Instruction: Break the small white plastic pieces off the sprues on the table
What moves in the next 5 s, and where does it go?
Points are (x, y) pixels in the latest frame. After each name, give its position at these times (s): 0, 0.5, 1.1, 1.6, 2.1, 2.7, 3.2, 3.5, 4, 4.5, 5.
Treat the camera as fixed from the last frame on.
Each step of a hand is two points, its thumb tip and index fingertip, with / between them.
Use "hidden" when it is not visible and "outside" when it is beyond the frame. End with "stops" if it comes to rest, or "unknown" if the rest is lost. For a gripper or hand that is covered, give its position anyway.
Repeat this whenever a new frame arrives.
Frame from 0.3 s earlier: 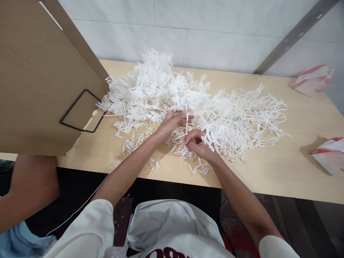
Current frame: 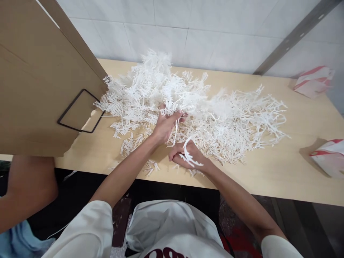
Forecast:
white branching plastic sprue: (185, 150) (183, 128) (160, 139) (169, 116) (177, 125) (185, 121) (186, 120) (185, 120) stops
tangled bunch of white sprues: (187, 101) (187, 102) (189, 94) (193, 75) (207, 89) stops
left hand: (184, 111)/(179, 110) (173, 104)/(168, 108) (178, 104)/(178, 114) (177, 102)/(177, 102) (180, 105)/(184, 128) (192, 122)/(186, 119) (184, 122)/(190, 116) (184, 121)/(187, 117) (179, 116)/(181, 118) (187, 115)/(185, 115) (184, 121)/(185, 118)
right hand: (172, 156)/(171, 162) (190, 130)/(185, 120) (186, 105)/(190, 84) (198, 79)/(203, 69) (196, 110)/(189, 96) (193, 116)/(190, 109) (191, 118)/(188, 114) (191, 117)/(190, 115) (188, 126)/(187, 129) (190, 118)/(189, 112) (188, 119)/(187, 120)

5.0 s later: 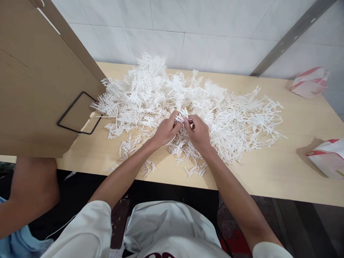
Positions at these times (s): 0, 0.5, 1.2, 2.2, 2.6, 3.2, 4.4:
white branching plastic sprue: (180, 120) (173, 120) (180, 125) (178, 125) (181, 125) (178, 125) (179, 129)
left hand: (181, 122)/(181, 120) (178, 113)/(177, 111) (189, 126)/(189, 119) (184, 121)/(183, 128) (184, 125)/(185, 127) (185, 116)/(190, 118) (183, 117)/(185, 125)
right hand: (185, 120)/(184, 121) (187, 121)/(184, 118) (184, 121)/(184, 126) (184, 124)/(183, 122) (189, 126)/(189, 128) (187, 120)/(182, 119) (191, 119)/(186, 117)

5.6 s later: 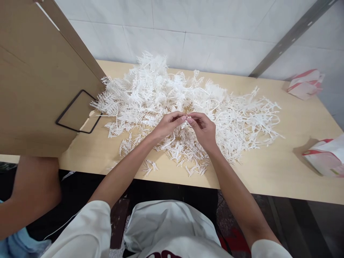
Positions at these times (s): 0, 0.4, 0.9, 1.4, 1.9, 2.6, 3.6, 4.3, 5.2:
left hand: (188, 118)/(187, 119) (190, 122)/(186, 125) (185, 119)/(182, 122) (188, 123)/(185, 126) (188, 123)/(185, 126) (186, 121)/(184, 123) (185, 124)/(184, 126) (183, 116)/(183, 118) (180, 117)/(178, 119)
right hand: (189, 120)/(188, 115) (188, 120)/(187, 120) (200, 115)/(198, 113) (188, 120)/(185, 124) (191, 120)/(193, 129) (186, 121)/(185, 124) (188, 122)/(189, 129) (186, 121)/(183, 118) (190, 122)/(190, 125)

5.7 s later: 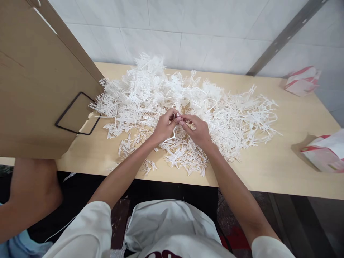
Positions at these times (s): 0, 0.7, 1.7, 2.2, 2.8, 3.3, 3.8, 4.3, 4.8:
white branching plastic sprue: (175, 128) (175, 127) (175, 127) (176, 126) (174, 123) (175, 117) (175, 121) stops
left hand: (183, 118)/(179, 118) (177, 118)/(176, 118) (185, 118)/(178, 119) (184, 117)/(178, 117) (180, 111)/(178, 109) (181, 116)/(176, 105) (185, 119)/(184, 120) (182, 122)/(184, 124) (183, 119)/(181, 120)
right hand: (181, 122)/(179, 118) (184, 125)/(184, 127) (182, 124)/(184, 125) (182, 123)/(180, 122) (194, 115)/(190, 109) (185, 120)/(186, 115) (185, 119)/(187, 116) (183, 120)/(182, 119) (185, 118)/(184, 117)

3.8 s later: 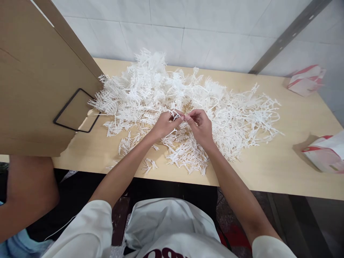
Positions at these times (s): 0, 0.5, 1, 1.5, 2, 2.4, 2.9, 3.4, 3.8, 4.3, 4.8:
right hand: (186, 117)/(188, 115) (184, 119)/(183, 117) (186, 117)/(185, 115) (186, 116)/(184, 115) (186, 117)/(186, 116) (193, 112)/(186, 111) (181, 122)/(181, 117) (182, 122)/(182, 121) (182, 126)/(181, 128) (182, 120)/(180, 117) (185, 118)/(184, 117)

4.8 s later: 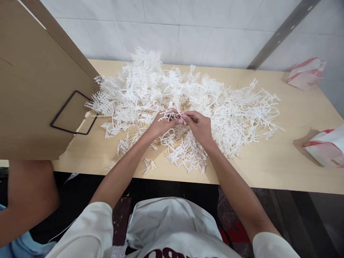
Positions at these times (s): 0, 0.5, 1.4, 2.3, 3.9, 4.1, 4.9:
white branching plastic sprue: (171, 120) (173, 119) (164, 115) (172, 120) (173, 117) (175, 116) (178, 119)
left hand: (185, 120)/(180, 119) (183, 118)/(180, 118) (173, 107)/(173, 109) (181, 117)/(181, 120) (173, 107)/(181, 112) (179, 110)/(185, 112) (179, 118)/(185, 112)
right hand: (183, 116)/(181, 116) (183, 115)/(182, 116) (195, 108)/(191, 109) (184, 122)/(183, 121) (180, 120)/(181, 110) (183, 116)/(183, 109) (187, 115)/(183, 113)

